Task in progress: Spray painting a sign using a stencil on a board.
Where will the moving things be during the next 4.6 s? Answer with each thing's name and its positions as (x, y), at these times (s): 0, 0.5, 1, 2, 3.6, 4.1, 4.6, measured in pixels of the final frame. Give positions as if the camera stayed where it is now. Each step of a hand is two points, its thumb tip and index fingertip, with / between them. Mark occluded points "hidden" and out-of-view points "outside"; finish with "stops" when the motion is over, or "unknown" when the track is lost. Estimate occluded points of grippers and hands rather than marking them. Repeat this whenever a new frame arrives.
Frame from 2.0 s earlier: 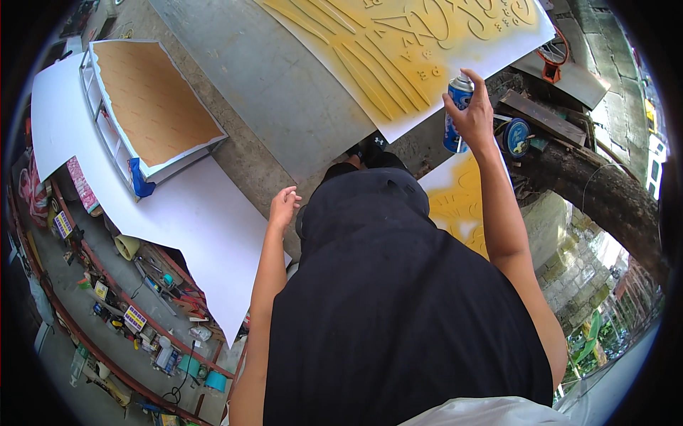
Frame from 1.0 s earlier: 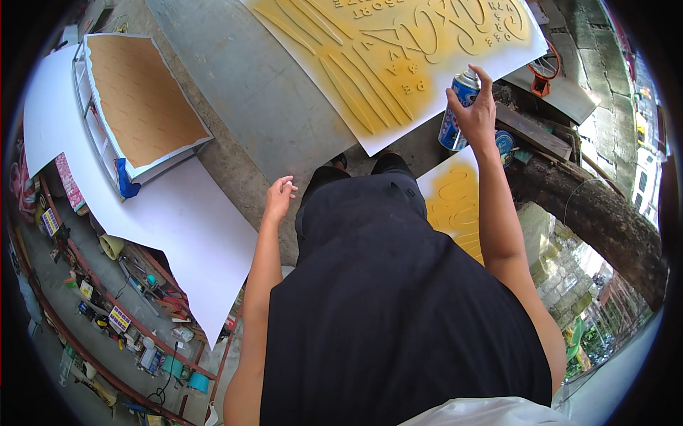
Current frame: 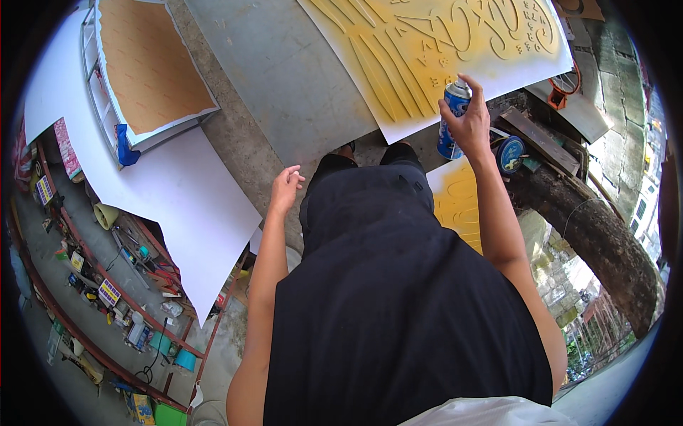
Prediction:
blue spray paint can: (454, 120) (414, 154) (426, 126) (414, 146) (413, 84) (442, 151) (409, 82)
left hand: (296, 172)/(299, 166) (292, 175)/(296, 169) (288, 175)/(293, 168) (277, 165)/(283, 157) unknown
right hand: (442, 101)/(463, 75) (398, 144)/(408, 108) (410, 112)/(422, 75) (398, 129)/(407, 94) (392, 66)/(402, 32) (428, 134)/(440, 101) (390, 66)/(401, 31)

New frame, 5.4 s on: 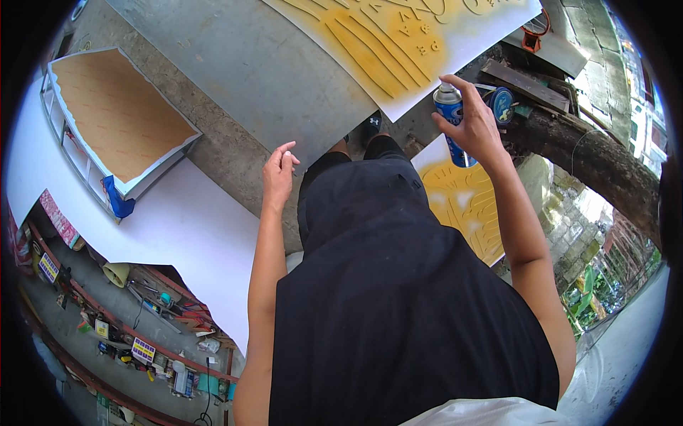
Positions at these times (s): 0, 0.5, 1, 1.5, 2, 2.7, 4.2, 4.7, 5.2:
blue spray paint can: (455, 126) (392, 60) (445, 126) (440, 127) (449, 145) (440, 153) (459, 135) (432, 84) (446, 106)
right hand: (438, 115)/(445, 77) (369, 48)/(374, 8) (428, 114)/(432, 80) (426, 118)/(434, 82) (433, 135)/(443, 99) (425, 143)/(433, 110) (445, 121)/(455, 91) (416, 73)/(429, 36) (428, 89)/(439, 54)

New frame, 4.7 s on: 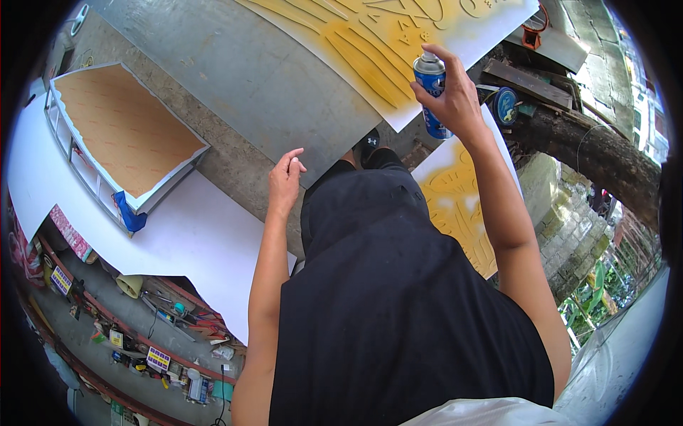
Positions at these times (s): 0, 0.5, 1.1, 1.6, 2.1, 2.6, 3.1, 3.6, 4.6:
blue spray paint can: (433, 96) (448, 116) (432, 85) (421, 53) (456, 98) (450, 95) (462, 124) (471, 143) (462, 163)
left hand: (295, 159)/(301, 150) (293, 165)/(298, 156) (295, 168)/(300, 159) (302, 164)/(306, 154) (306, 159)/(311, 150) (308, 154)/(313, 146) (302, 162)/(308, 153) unknown
right hand: (417, 85)/(428, 47) (429, 100)/(439, 64) (411, 71)/(416, 34) (397, 40)/(400, 5) (438, 85)/(443, 52) (434, 84)/(441, 47) (446, 113)/(454, 78) (457, 130)/(470, 97) (449, 152)/(460, 121)

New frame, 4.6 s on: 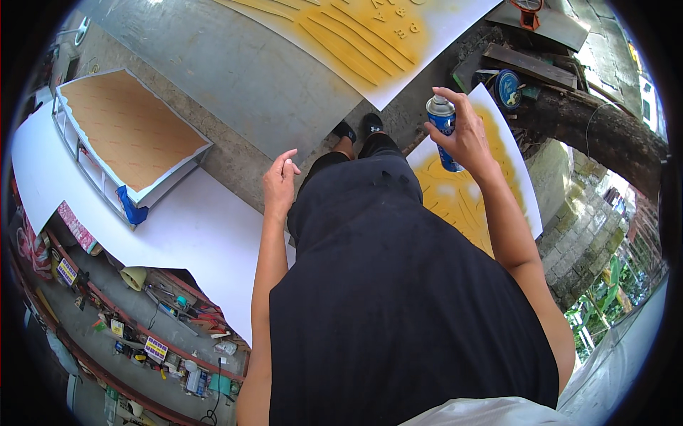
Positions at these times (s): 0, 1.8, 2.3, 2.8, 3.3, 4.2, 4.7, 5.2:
blue spray paint can: (446, 134) (401, 113) (452, 91) (457, 90) (476, 85) (472, 59) (456, 57) (454, 51)
left hand: (289, 161)/(294, 151) (276, 150)/(283, 142) (277, 146)/(284, 137) (281, 144)/(288, 134) (303, 129)/(308, 121) (310, 130)/(315, 122) (305, 137)/(309, 129) (305, 134)/(310, 126)
right hand: (431, 124)/(438, 88) (385, 107)/(391, 66) (436, 78)/(454, 42) (441, 77)/(451, 43) (459, 75)/(468, 41) (454, 51)/(465, 16) (439, 46)/(447, 14) (436, 41)/(445, 9)

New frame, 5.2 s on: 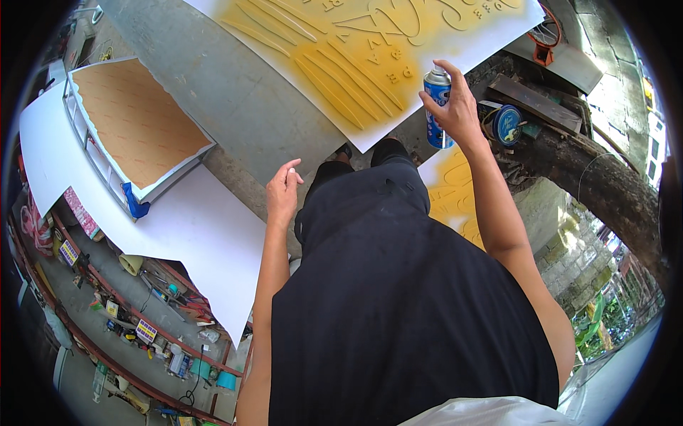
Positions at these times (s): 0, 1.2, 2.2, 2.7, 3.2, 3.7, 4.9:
blue spray paint can: (439, 108) (421, 114) (420, 97) (416, 91) (396, 86) (390, 76) (491, 86)
left hand: (292, 170)/(297, 161) (289, 176)/(295, 167) (289, 176)/(295, 167) (289, 175)/(295, 166) (287, 181)/(293, 172) (286, 178)/(292, 170) (322, 162)/(321, 150)
right hand: (423, 95)/(438, 60) (405, 102)/(414, 65) (403, 84)/(412, 48) (398, 80)/(409, 39) (375, 74)/(380, 37) (369, 67)/(371, 30) (475, 95)/(486, 34)

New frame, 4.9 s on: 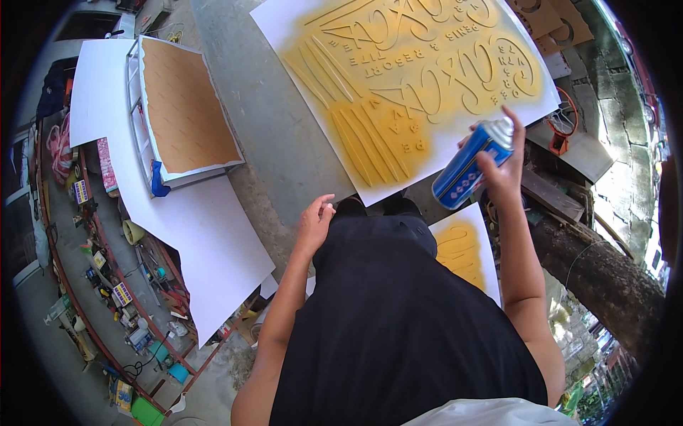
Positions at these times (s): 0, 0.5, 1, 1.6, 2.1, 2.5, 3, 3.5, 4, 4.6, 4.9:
blue spray paint can: (473, 164) (473, 182) (447, 203) (456, 183) (437, 157) (492, 156) (510, 147) (472, 166) (481, 167) (518, 152) (499, 166)
left hand: (330, 204)/(332, 194) (321, 204)/(325, 194) (313, 195)/(318, 188) (340, 186)/(344, 173) (426, 192)/(422, 159) (409, 194)/(404, 165) (345, 213)/(340, 199) (341, 213)/(337, 201) (343, 212)/(339, 200) (347, 209)/(344, 196) (347, 208)/(344, 194)
right hand: (456, 170)/(479, 120) (536, 153)/(545, 113) (545, 180)/(562, 138) (457, 168)/(497, 136) (416, 159)/(448, 117) (487, 145)/(511, 120) (506, 129)/(525, 111) (464, 152)/(479, 129) (471, 157)/(484, 132) (514, 136)/(533, 119) (492, 152)/(508, 131)

